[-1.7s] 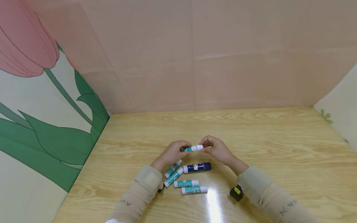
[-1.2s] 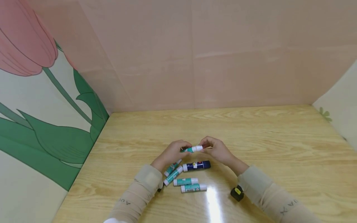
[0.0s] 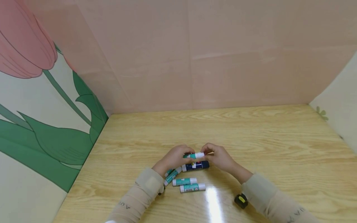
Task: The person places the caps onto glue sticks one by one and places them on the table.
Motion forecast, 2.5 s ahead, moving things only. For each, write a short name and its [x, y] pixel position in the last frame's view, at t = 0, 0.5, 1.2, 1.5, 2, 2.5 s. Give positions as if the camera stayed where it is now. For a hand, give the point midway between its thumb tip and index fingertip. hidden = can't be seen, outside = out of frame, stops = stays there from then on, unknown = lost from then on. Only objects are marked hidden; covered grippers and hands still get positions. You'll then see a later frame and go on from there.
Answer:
teal and white glue stick: [192, 156] [195, 159] [199, 163] [200, 164] [204, 167] [206, 171]
small white glue stick cap: [201, 155] [203, 158] [207, 162] [208, 163] [211, 167] [214, 170]
left hand: [204, 157] [207, 161] [211, 165] [212, 166] [216, 168] [218, 173]
right hand: [211, 155] [213, 158] [216, 162] [218, 163] [222, 167] [222, 172]

